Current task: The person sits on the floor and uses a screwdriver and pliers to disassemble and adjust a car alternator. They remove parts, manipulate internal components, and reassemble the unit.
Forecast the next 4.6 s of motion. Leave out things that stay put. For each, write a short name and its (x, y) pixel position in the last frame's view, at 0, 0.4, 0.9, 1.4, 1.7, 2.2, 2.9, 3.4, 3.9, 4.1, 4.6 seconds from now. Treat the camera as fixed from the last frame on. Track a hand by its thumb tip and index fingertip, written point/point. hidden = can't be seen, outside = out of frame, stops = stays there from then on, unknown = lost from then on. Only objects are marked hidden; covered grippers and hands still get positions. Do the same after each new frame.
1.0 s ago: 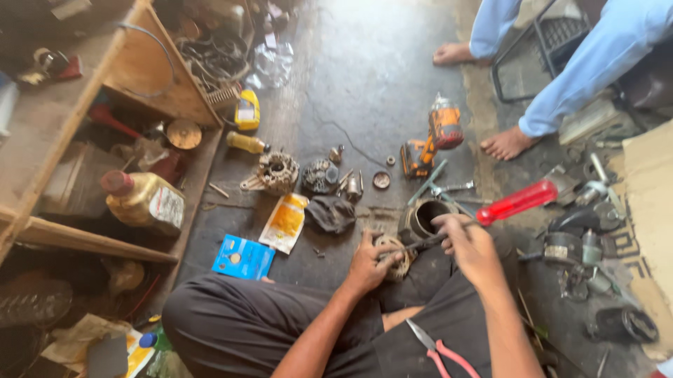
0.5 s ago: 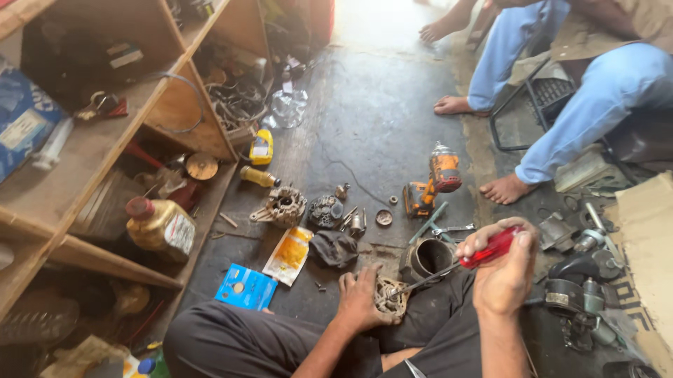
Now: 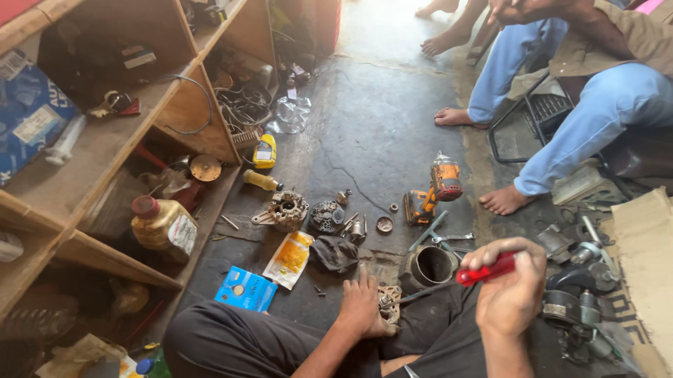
long red-handled screwdriver: (461, 278) (411, 272) (419, 260) (456, 283) (460, 278) (447, 286) (444, 297) (451, 296) (437, 278) (447, 282) (456, 293)
left hand: (394, 336)/(369, 274) (393, 337)/(375, 283) (392, 339)/(382, 286) (393, 341)/(387, 284) (395, 339)/(386, 280) stops
right hand: (521, 256)/(503, 245) (496, 272)/(480, 265) (509, 273)/(487, 276) (540, 315)/(506, 322) (518, 317)/(498, 326) (542, 319)/(507, 327) (432, 298)/(434, 290) (426, 305)/(426, 297) (423, 316)/(423, 295) (420, 293)/(418, 294) (429, 297)/(430, 295)

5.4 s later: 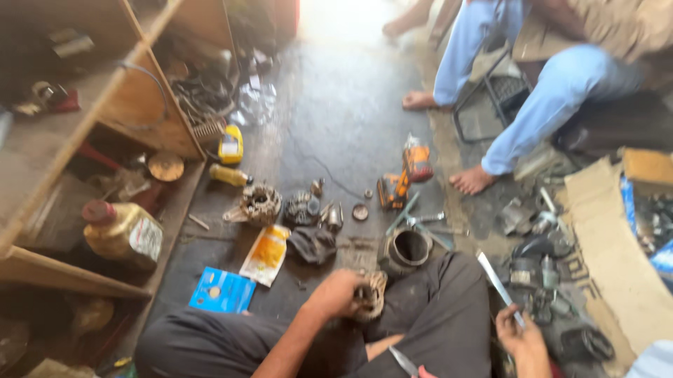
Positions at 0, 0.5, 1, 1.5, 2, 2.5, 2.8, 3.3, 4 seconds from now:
long red-handled screwdriver: (513, 312) (545, 323) stops
left hand: (365, 306)/(368, 295) (358, 301)/(359, 294) (355, 301)/(354, 297) (367, 296)/(360, 293) (365, 299)/(360, 294) (366, 300)/(360, 293) (365, 302)/(359, 293) (360, 308)/(357, 299) (354, 312)/(352, 308)
right hand: (528, 302)/(513, 297) (457, 277)/(447, 272) (377, 291)/(375, 283) (373, 305)/(377, 300) (374, 308)/(375, 297) (378, 306)/(378, 293) (376, 308)/(377, 294) (373, 310)/(377, 300) (372, 313)/(373, 301)

